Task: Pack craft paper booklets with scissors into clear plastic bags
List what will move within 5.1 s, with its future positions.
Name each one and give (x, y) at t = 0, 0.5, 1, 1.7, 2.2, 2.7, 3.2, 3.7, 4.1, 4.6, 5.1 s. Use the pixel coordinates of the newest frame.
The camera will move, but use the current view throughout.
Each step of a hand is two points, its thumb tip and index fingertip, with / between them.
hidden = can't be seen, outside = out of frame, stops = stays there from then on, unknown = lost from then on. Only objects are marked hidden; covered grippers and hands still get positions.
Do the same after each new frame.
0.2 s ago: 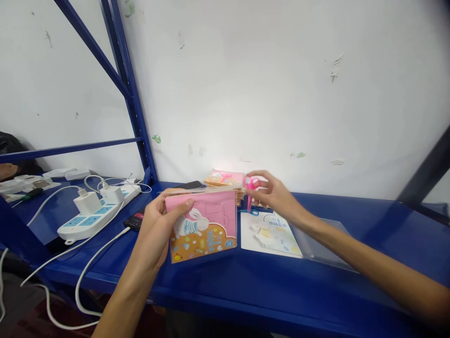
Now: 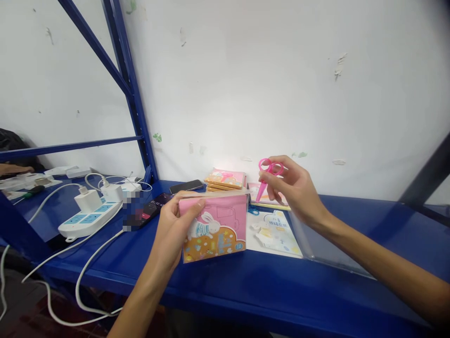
pink craft booklet with orange rabbit cover: (214, 226) (227, 230) (227, 230) (228, 239) (223, 229) (224, 231) (223, 230) (223, 229) (223, 229) (221, 229) (232, 181)
clear plastic bag: (214, 224) (227, 229) (227, 229) (228, 236) (223, 229) (224, 231) (223, 230) (223, 229) (223, 229) (221, 229) (232, 181)
pink plastic scissors: (267, 175) (254, 187) (237, 213) (242, 252) (235, 244) (235, 245) (235, 244) (235, 244) (235, 244) (233, 243) (241, 194)
left hand: (209, 199)/(203, 196) (225, 209)/(217, 202) (227, 209)/(219, 201) (219, 210)/(213, 201) (212, 213)/(202, 207) (210, 208)/(199, 210) (211, 210)/(198, 211) (212, 207)/(214, 201) (214, 205)/(215, 202) (212, 208)/(211, 203) (189, 190)/(182, 173)
right hand: (259, 175)/(261, 169) (249, 191)/(257, 182) (238, 205)/(239, 203) (245, 203)/(236, 194) (248, 213)/(249, 213) (247, 209)/(246, 203) (245, 207)/(247, 206) (245, 208)/(243, 200) (243, 208)/(238, 212) (242, 236)/(238, 225) (248, 182)/(253, 188)

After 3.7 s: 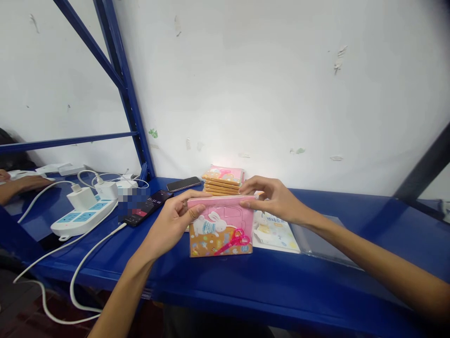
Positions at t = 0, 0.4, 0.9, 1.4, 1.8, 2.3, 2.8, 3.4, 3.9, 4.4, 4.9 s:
pink craft booklet with orange rabbit cover: (221, 226) (221, 226) (219, 226) (230, 177) (227, 166) stops
clear plastic bag: (221, 226) (221, 226) (219, 226) (230, 177) (227, 166) stops
pink plastic scissors: (233, 241) (232, 241) (231, 240) (239, 190) (232, 170) stops
craft paper stack with green butterfly sheet: hidden hidden hidden (196, 215) (196, 215) (203, 214) (200, 212) (200, 209) (204, 206) (205, 206) (206, 202)
left hand: (209, 204)/(212, 198) (211, 202)/(213, 199) (209, 205)/(208, 200) (185, 187)/(179, 170) (179, 195)/(180, 191) (193, 211)/(187, 200) (184, 203)/(182, 195) (189, 219)/(193, 199) (200, 211)/(201, 196) (209, 209)/(202, 198) (207, 205)/(201, 195)
right hand: (243, 205)/(241, 197) (240, 204)/(236, 209) (240, 233)/(236, 222) (246, 179)/(252, 185) (234, 162)/(243, 170) (233, 195)/(245, 208) (211, 222)/(229, 224) (214, 214)/(228, 216) (219, 207)/(213, 199) (260, 207)/(257, 205) (275, 215)/(267, 205)

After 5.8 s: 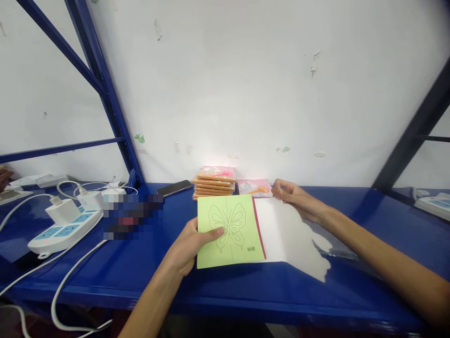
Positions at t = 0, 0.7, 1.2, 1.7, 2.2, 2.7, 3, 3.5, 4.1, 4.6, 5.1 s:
craft paper stack with green butterfly sheet: (230, 230) (223, 215) (228, 214) (229, 217) (231, 217) (233, 219) (233, 220) (233, 221) (233, 219) (226, 216) (240, 235)
white pastel printed cover card: (285, 232) (252, 219) (244, 217) (243, 220) (244, 220) (246, 222) (246, 224) (247, 224) (247, 223) (244, 216) (254, 239)
clear plastic bag: (336, 244) (336, 244) (336, 244) (336, 244) (336, 244) (336, 244) (336, 244) (336, 244) (336, 244) (298, 237) (297, 265)
left hand: (228, 228)/(225, 218) (224, 217)/(217, 205) (227, 219)/(211, 201) (233, 217)/(216, 202) (233, 219)/(217, 200) (234, 221)/(222, 203) (235, 222)/(226, 209) (237, 225)/(231, 214) (236, 225)/(231, 215) (233, 218)/(223, 207) (246, 231)/(236, 220)
right hand: (276, 193)/(280, 194) (253, 229)/(240, 210) (249, 225)/(240, 213) (247, 228)/(238, 217) (254, 215)/(251, 192) (254, 215)/(250, 195) (254, 217)/(250, 193) (254, 218)/(250, 198) (291, 195)/(295, 196) (290, 213)/(300, 211) (282, 231)/(285, 225)

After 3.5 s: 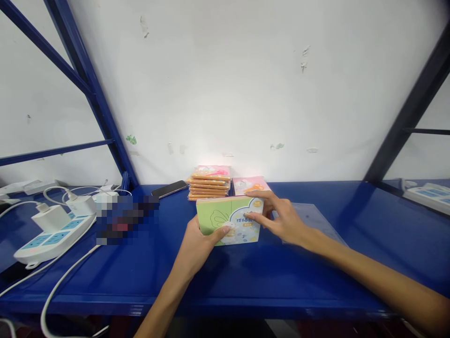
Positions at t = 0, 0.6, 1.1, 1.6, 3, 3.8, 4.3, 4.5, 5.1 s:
craft paper stack with green butterfly sheet: (229, 221) (228, 219) (221, 215) (235, 234) (218, 226) (240, 233) (218, 218) (214, 217) (205, 210)
white pastel printed cover card: (241, 223) (242, 222) (238, 215) (248, 238) (230, 230) (254, 239) (229, 222) (224, 221) (219, 211)
clear plastic bag: (309, 223) (309, 223) (293, 233) (292, 261) (282, 253) (281, 255) (273, 249) (273, 247) (271, 243)
left hand: (232, 224)/(226, 214) (231, 224)/(226, 214) (227, 218)/(218, 207) (240, 231)/(231, 220) (222, 223)/(213, 212) (243, 235)/(233, 218) (214, 222)/(208, 210) (214, 217)/(206, 206) (209, 210)/(199, 203)
right hand: (249, 217)/(245, 197) (286, 192)/(289, 193) (284, 210)/(295, 207) (276, 228)/(280, 222) (271, 223)/(269, 222) (268, 221)/(265, 222) (268, 221)/(263, 221) (269, 220)/(263, 220) (269, 214)/(260, 216)

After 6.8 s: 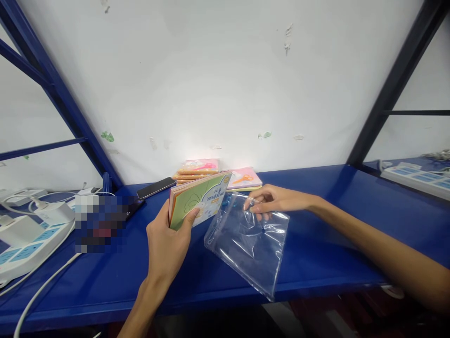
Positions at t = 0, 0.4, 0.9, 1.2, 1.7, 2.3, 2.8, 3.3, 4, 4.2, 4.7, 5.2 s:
craft paper stack with green butterfly sheet: (200, 200) (192, 199) (210, 220) (204, 216) (199, 209) (195, 211) (194, 209) (199, 215) (201, 215) (202, 216) (203, 224) (204, 228)
white pastel printed cover card: (211, 199) (207, 198) (231, 221) (218, 219) (210, 211) (208, 211) (207, 208) (212, 218) (214, 220) (215, 221) (217, 230) (217, 236)
clear plastic bag: (250, 241) (251, 239) (261, 246) (253, 238) (249, 237) (253, 243) (254, 243) (256, 238) (261, 249) (264, 251) (267, 254) (269, 257)
left hand: (195, 207)/(189, 195) (190, 204)/(182, 193) (211, 217)/(200, 206) (206, 219)/(199, 205) (195, 214)/(187, 202) (198, 210)/(189, 202) (197, 209)/(187, 200) (202, 213)/(193, 204) (203, 214)/(195, 205) (204, 214)/(196, 205) (205, 220)/(201, 214) (204, 223)/(201, 218)
right hand: (253, 212)/(244, 213) (252, 209)/(242, 209) (251, 208)/(242, 209) (251, 209)/(240, 207) (252, 213)/(240, 209) (258, 217)/(243, 213) (260, 217)/(243, 214) (255, 210)/(241, 208) (252, 214)/(239, 205) (253, 218)/(234, 198) (254, 221)/(233, 196) (254, 221)/(231, 196)

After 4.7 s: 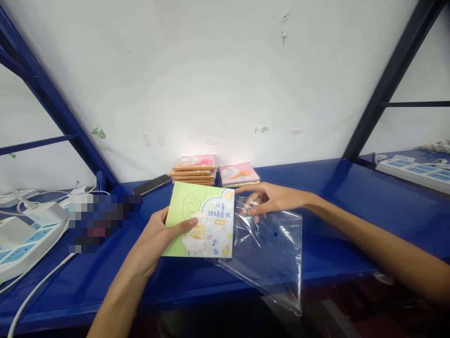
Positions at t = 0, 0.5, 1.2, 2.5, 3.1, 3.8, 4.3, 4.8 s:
white pastel printed cover card: (214, 226) (214, 232) (213, 237) (214, 236) stops
clear plastic bag: (264, 249) (267, 252) (267, 255) (270, 244) (273, 247) stops
left hand: (202, 217)/(198, 210) (201, 220)/(198, 215) (201, 224)/(198, 216) (202, 225)/(200, 216) (205, 223)/(202, 215) (205, 223)/(201, 215) (207, 224)/(202, 216) (207, 229)/(202, 217)
right hand: (251, 217)/(230, 192) (252, 217)/(228, 192) (249, 213)/(227, 195) (246, 204)/(232, 195) (247, 207)/(233, 196) (246, 207)/(233, 198) (247, 207)/(232, 198) (247, 207)/(245, 203)

